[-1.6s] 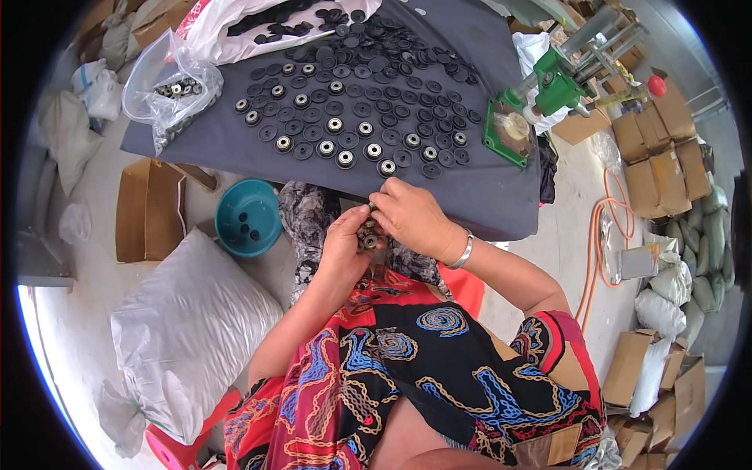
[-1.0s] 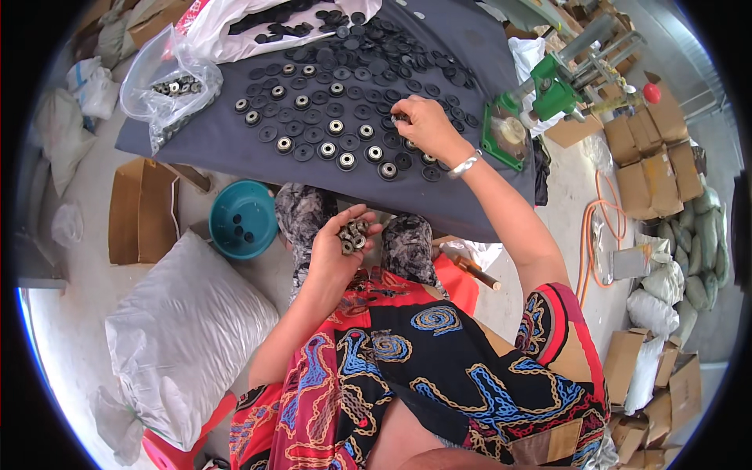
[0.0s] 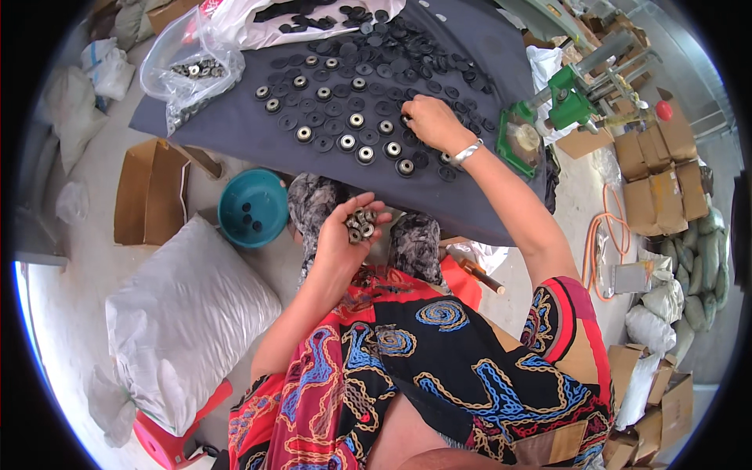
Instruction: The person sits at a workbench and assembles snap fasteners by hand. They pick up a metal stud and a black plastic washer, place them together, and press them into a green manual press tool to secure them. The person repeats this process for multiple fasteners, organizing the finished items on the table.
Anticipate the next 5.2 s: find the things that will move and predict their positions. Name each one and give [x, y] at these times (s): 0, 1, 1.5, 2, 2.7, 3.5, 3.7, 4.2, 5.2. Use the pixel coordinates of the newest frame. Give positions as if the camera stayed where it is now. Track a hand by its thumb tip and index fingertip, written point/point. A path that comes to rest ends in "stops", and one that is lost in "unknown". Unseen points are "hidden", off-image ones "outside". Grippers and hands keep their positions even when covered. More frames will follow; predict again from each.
handful of metal studs: [361, 224] [350, 223] [341, 223] [346, 220] [367, 230] [352, 224] [348, 224] [351, 224] [376, 242]
left hand: [351, 199]/[369, 195] [343, 199]/[360, 191] [331, 199]/[348, 191] [337, 196]/[354, 189] [356, 200]/[370, 202] [338, 196]/[357, 196] [339, 200]/[354, 195] [342, 203]/[358, 193] [383, 213]/[391, 210]
right hand: [410, 119]/[410, 115] [408, 121]/[407, 110] [409, 106]/[408, 97] [408, 109]/[408, 102] [374, 225]/[381, 218] [422, 91]/[421, 84] [418, 91]/[418, 84] [415, 97]/[414, 89] [387, 224]/[382, 213]

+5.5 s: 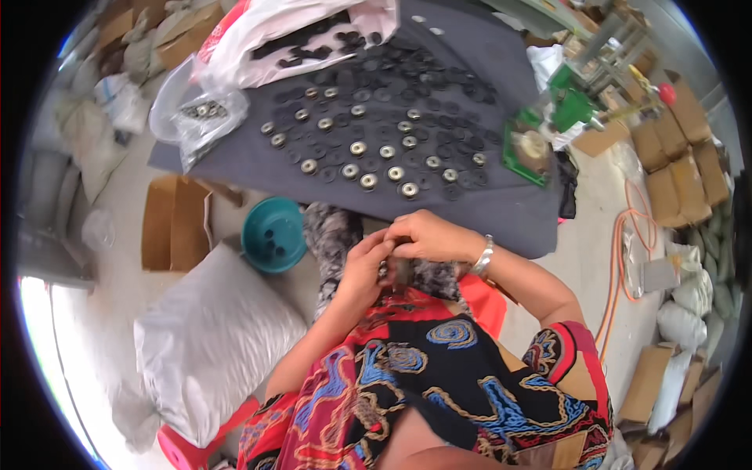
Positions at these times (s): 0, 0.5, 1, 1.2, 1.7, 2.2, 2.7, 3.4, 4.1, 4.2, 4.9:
handful of metal studs: [383, 270] [381, 247] [387, 251] [384, 251] [384, 241] [416, 254] [401, 272] [388, 256] [395, 250] [395, 251] [421, 257]
metal stud: [414, 219] [425, 187] [452, 129] stops
left hand: [410, 238]/[417, 233] [377, 229]/[385, 223] [388, 227]/[399, 224] [384, 227]/[393, 223] [381, 214]/[398, 212] [413, 225]/[422, 216] [414, 242]/[423, 240] [388, 233]/[395, 236] [396, 226]/[406, 222] [397, 225]/[407, 221] [429, 226]/[439, 224]
right hand: [418, 257]/[410, 248] [434, 193]/[431, 182] [450, 136]/[449, 128] [449, 138]/[448, 130] [445, 137]/[448, 132] [417, 240]/[410, 235] [421, 251]/[414, 244] [468, 140]/[467, 132] [463, 143]/[465, 141] [426, 209]/[425, 201] [437, 243]/[435, 232]

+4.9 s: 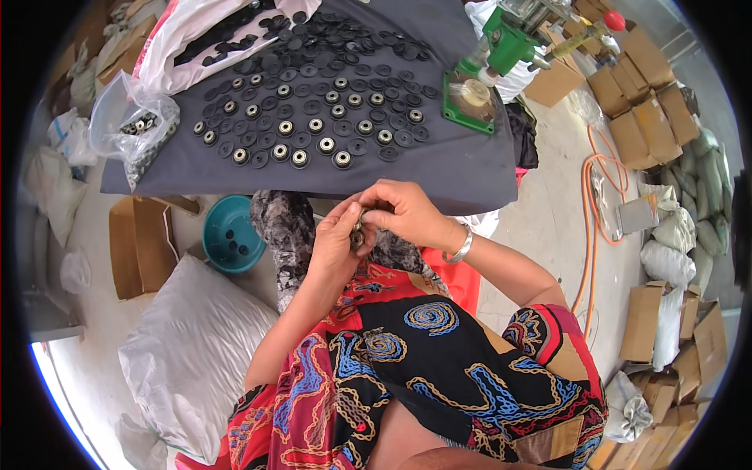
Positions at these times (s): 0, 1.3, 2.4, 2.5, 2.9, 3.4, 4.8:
handful of metal studs: [356, 236] [331, 246] [344, 236] [344, 236] [339, 230] [334, 231] [351, 220]
metal stud: [363, 213] [400, 101] stops
metal stud: hidden hidden hidden hidden [337, 200] [348, 149] [407, 88]
left hand: [355, 202]/[367, 195] [324, 222]/[335, 211] [329, 196]/[346, 209] [329, 200]/[345, 213] [322, 197]/[339, 210] [323, 204]/[341, 203] [339, 204]/[347, 191]
right hand: [366, 217]/[361, 206] [401, 110]/[403, 104] [348, 213]/[345, 201] [348, 218]/[348, 206] [343, 211]/[341, 192] [355, 160]/[351, 145] [409, 83]/[411, 77]

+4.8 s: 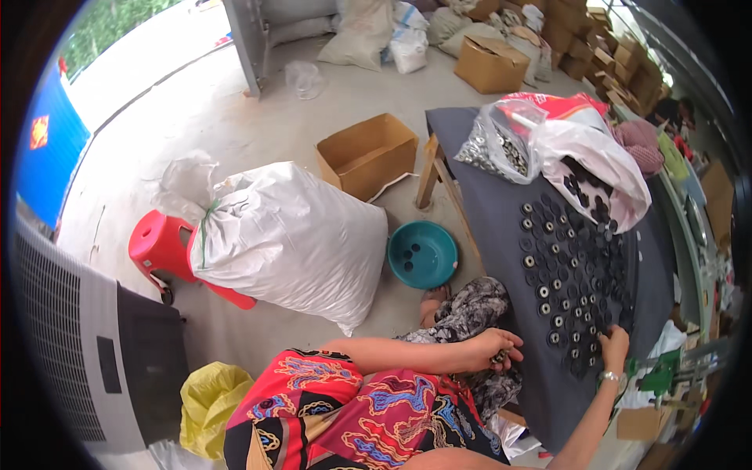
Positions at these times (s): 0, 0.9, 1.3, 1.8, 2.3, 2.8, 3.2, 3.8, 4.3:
handful of metal studs: [501, 357] [506, 366] [490, 351] [474, 342] [490, 350] [507, 339] [500, 341] [487, 343] [480, 334]
metal stud: hidden hidden [534, 340] [608, 326] hidden hidden hidden [605, 327] [605, 327]
left hand: [511, 343]/[519, 343] [526, 340]/[525, 357] [508, 338]/[511, 342] [484, 338]/[495, 328] [498, 349]/[508, 337] [516, 306]/[523, 323] [517, 320]/[526, 339] [495, 340]/[507, 330] [492, 318]/[497, 324]
right hand: [604, 334]/[608, 333] [516, 359]/[521, 349] [524, 347]/[529, 335] [602, 328]/[606, 323] [601, 327]/[603, 324] [518, 339]/[518, 328] [503, 365]/[506, 349] [596, 341]/[599, 334] [610, 348]/[613, 344]

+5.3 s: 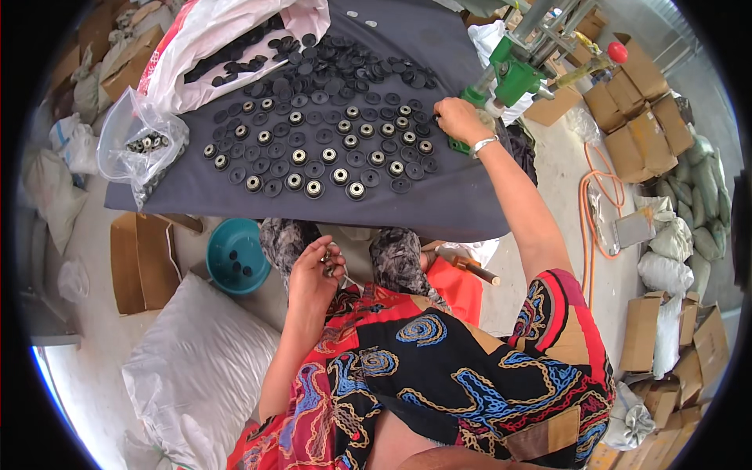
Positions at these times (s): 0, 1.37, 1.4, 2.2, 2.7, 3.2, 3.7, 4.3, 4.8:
handful of metal studs: [328, 263] [359, 265] [359, 266] [336, 269] [338, 267] [332, 267] [334, 273] [325, 267] [231, 221]
left hand: [321, 246]/[327, 237] [346, 230]/[361, 233] [346, 230]/[361, 233] [326, 238]/[340, 233] [329, 239]/[341, 232] [323, 240]/[334, 232] [326, 243]/[336, 237] [316, 243]/[325, 234] [206, 199]/[215, 184]
right hand: [443, 118]/[441, 116] [366, 251]/[366, 243] [367, 250]/[366, 242] [423, 128]/[421, 120] [422, 130]/[420, 123] [427, 109]/[427, 105] [414, 116]/[412, 110] [422, 137]/[419, 124] [457, 193]/[461, 177]

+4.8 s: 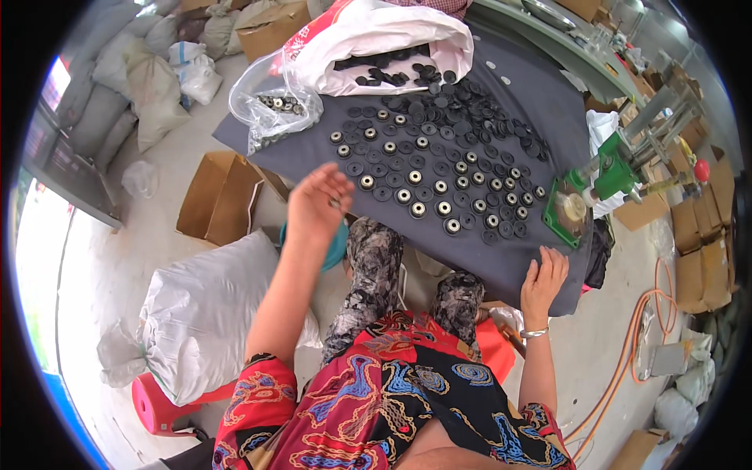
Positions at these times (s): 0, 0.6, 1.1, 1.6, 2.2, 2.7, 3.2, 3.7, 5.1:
clear plastic bag of metal studs: [276, 103] [275, 100] [266, 91] [268, 104] stops
left hand: [321, 175]/[333, 167] [292, 85]/[281, 93] [285, 80]/[272, 90] [301, 154]/[295, 133] [432, 236]/[443, 222] [479, 259]/[488, 245] [444, 251]/[451, 246] [392, 245]/[379, 222] [399, 245]/[378, 218]
right hand: [533, 262]/[541, 248] [530, 263]/[539, 251] [531, 261]/[540, 249] [531, 261]/[538, 249] [527, 259]/[536, 247] [526, 258]/[535, 247] [480, 250]/[485, 236] [502, 249]/[506, 238] [487, 198]/[488, 185]

